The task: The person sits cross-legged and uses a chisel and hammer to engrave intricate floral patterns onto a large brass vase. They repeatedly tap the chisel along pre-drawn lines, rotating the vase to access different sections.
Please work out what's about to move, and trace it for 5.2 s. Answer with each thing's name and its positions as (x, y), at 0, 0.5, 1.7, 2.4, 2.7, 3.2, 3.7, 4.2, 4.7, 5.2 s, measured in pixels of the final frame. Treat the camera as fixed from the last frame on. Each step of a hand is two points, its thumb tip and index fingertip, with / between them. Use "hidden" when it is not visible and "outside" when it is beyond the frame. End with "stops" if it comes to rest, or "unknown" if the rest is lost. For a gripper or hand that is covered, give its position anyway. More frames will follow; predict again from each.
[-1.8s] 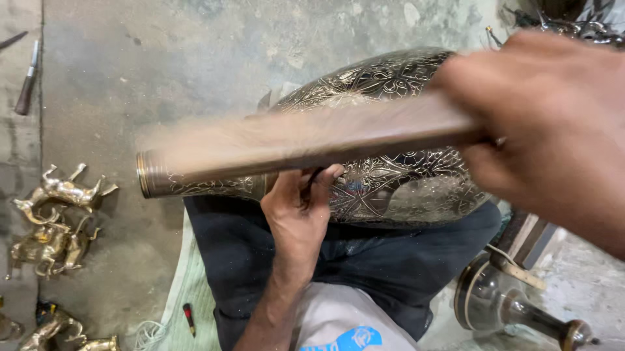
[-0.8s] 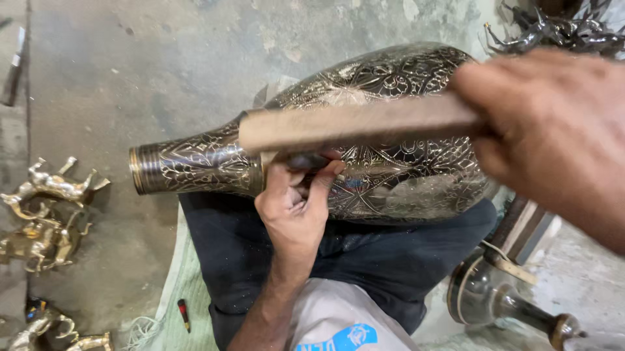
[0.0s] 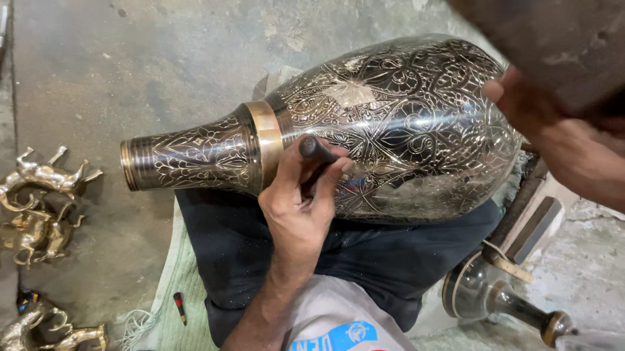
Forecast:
large engraved brass vase: (361, 137) (361, 137) (361, 137) (361, 137) (361, 137) (361, 137) (381, 156) (387, 156) (365, 170) (367, 165)
dark metal chisel: (320, 152) (323, 151) (418, 161) (424, 164) (416, 162) (94, 80) (111, 171) (78, 183) (41, 215) (12, 211)
wooden mallet stick: (552, 44) (353, 66) (455, 181) (559, 188) (463, 161) (567, 133) (515, 111) (540, 116) (538, 110) (540, 135)
left hand: (339, 160)/(323, 139) (340, 163)/(324, 144) (392, 165)/(438, 146) (398, 174)/(444, 150) (387, 162)/(427, 141) (160, 95)/(125, 72) (50, 204)/(110, 188) outside/(90, 197) outside/(31, 199) (0, 202)/outside
right hand: (490, 97)/(496, 87) (507, 125)/(488, 92) (459, 227)/(481, 197) (499, 219)/(517, 196) (467, 210)/(490, 186) (526, 160)/(551, 143) (498, 124)/(486, 120) (498, 126)/(486, 129) (489, 135)/(479, 136) (504, 137)/(496, 136)

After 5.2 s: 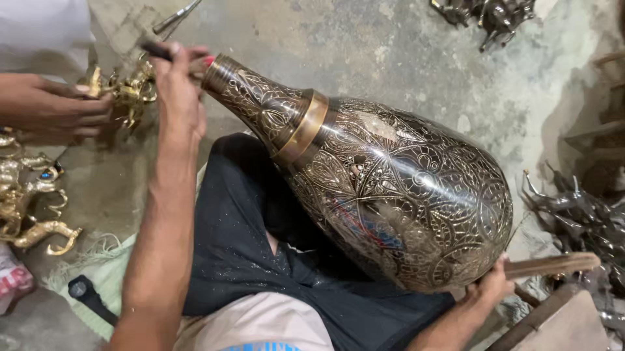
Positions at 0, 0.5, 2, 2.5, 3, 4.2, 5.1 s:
large engraved brass vase: (381, 180) (395, 171) stops
dark metal chisel: (171, 55) (319, 90) (405, 128) (398, 136) (397, 128) (393, 125) (390, 125)
wooden mallet stick: (547, 265) (600, 308) (502, 135) (464, 159) (455, 134) (479, 94) (449, 118)
left hand: (174, 44)/(176, 32) (328, 117)/(327, 82) (394, 144)/(406, 115) (391, 145)/(403, 129) (383, 139)/(402, 113) (388, 143)/(396, 113) (391, 142)/(395, 113)
right hand: (511, 252)/(504, 252) (585, 307)/(577, 304) (552, 210)/(546, 189) (538, 194)/(537, 177) (531, 179)/(526, 168) (532, 155)/(534, 137) (538, 171)/(522, 139)

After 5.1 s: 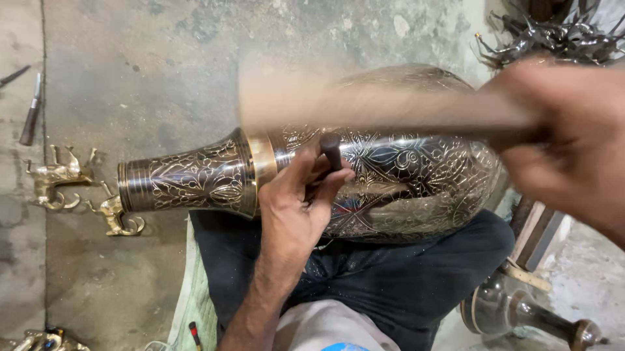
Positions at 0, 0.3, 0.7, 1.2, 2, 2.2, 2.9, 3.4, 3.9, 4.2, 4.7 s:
wooden mallet stick: (391, 105) (472, 54) (550, 59) (418, 58) (387, 118) (400, 82) (432, 74) (467, 57) (369, 127) (373, 123) (342, 132)
left hand: (344, 173)/(330, 138) (336, 172)/(330, 144) (339, 168)/(331, 140) (335, 171)/(327, 144) (336, 170)/(328, 144) (335, 170)/(326, 143) (335, 170)/(325, 138) (335, 169)/(327, 143) (337, 170)/(335, 161) stops
right hand: (519, 137)/(487, 105) (517, 130)/(499, 110) (514, 114)/(495, 98) (506, 140)/(491, 118) (505, 120)/(481, 99) (501, 128)/(482, 108) (498, 122)/(487, 123) (499, 137)/(487, 114) (483, 154)/(479, 134) (490, 132)/(474, 112) (476, 140)/(464, 122)

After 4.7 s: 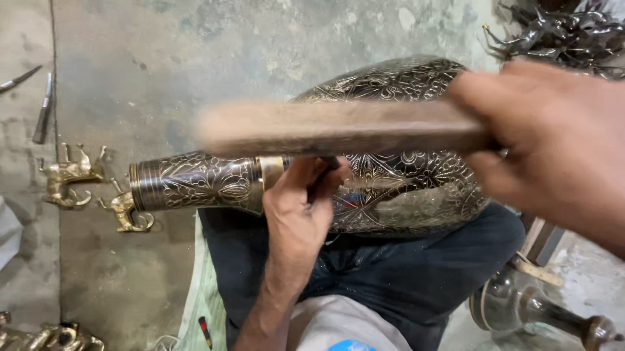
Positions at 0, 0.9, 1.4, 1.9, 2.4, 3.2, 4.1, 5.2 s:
dark metal chisel: (331, 162) (325, 148) (327, 153) (325, 156) (323, 154) (321, 159) (325, 171) (398, 143)
wooden mallet stick: (347, 128) (412, 70) (358, 98) (479, 55) (469, 66) (464, 73) (353, 135) (540, 164)
left hand: (338, 164)/(337, 155) (333, 165)/(332, 148) (337, 170)/(330, 159) (336, 170)/(332, 157) (334, 171)/(330, 158) (334, 171)/(330, 154) (338, 170)/(334, 159) (378, 166)/(409, 133)
right hand: (486, 135)/(473, 117) (488, 135)/(481, 122) (462, 138)/(461, 122) (502, 133)/(439, 108) (471, 136)/(470, 115) (489, 148)/(457, 110) (493, 147)/(473, 109) (483, 230)/(507, 210)

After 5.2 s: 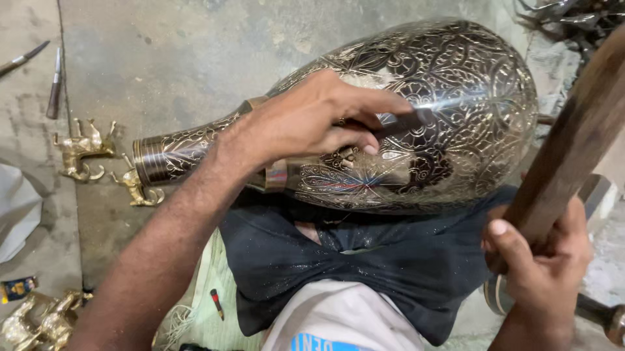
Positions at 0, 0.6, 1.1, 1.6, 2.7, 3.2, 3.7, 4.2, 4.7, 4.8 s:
dark metal chisel: (398, 125) (402, 141) (403, 144) (397, 144) (316, 185) (322, 189) (317, 189) (313, 198) (310, 192) (313, 188)
wooden mallet stick: (571, 146) (538, 184) (492, 169) (465, 146) (528, 137) (495, 97) (468, 105) (438, 115) (432, 127) (386, 145)
left hand: (377, 150)/(412, 113) (377, 152)/(416, 120) (372, 153)/(414, 125) (370, 153)/(407, 128) (321, 194)/(307, 185) (321, 190)/(302, 194) (318, 193)/(302, 191) (320, 196)/(305, 194) (319, 196)/(306, 191) (324, 198)/(310, 187)
right hand: (498, 222)/(529, 200) (466, 206)/(494, 192) (463, 204)/(483, 194) (469, 209)/(489, 203) (500, 202)/(500, 200) (516, 177)/(522, 179) (494, 180)/(507, 170) (491, 186)/(506, 170) (477, 186)/(492, 161) (461, 198)/(476, 171)

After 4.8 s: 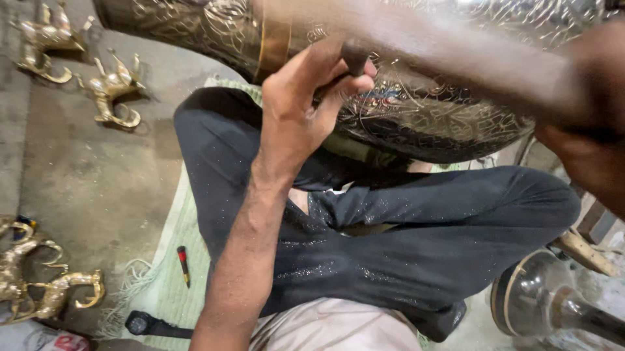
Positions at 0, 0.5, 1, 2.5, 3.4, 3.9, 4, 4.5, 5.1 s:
dark metal chisel: (355, 59) (352, 73) hidden (353, 68) (342, 70) (342, 69) (340, 56) hidden hidden
wooden mallet stick: (439, 49) (413, 61) (396, 52) (415, 6) (406, 50) (388, 39) outside (388, 65) (315, 30)
left hand: (365, 83)/(356, 48) (356, 80)/(360, 40) (363, 80)/(362, 51) (360, 85)/(360, 45) (356, 83)/(354, 56) (359, 82)/(355, 59) (353, 82)/(348, 43) (351, 85)/(328, 38) (348, 87)/(336, 69)
right hand: (530, 115)/(559, 73) (516, 113)/(539, 94) (530, 125)/(568, 103) (508, 120)/(557, 95) (518, 108)/(553, 84) (478, 110)/(525, 77) (499, 115)/(541, 92) (508, 137)/(548, 103) (493, 113)/(524, 68)

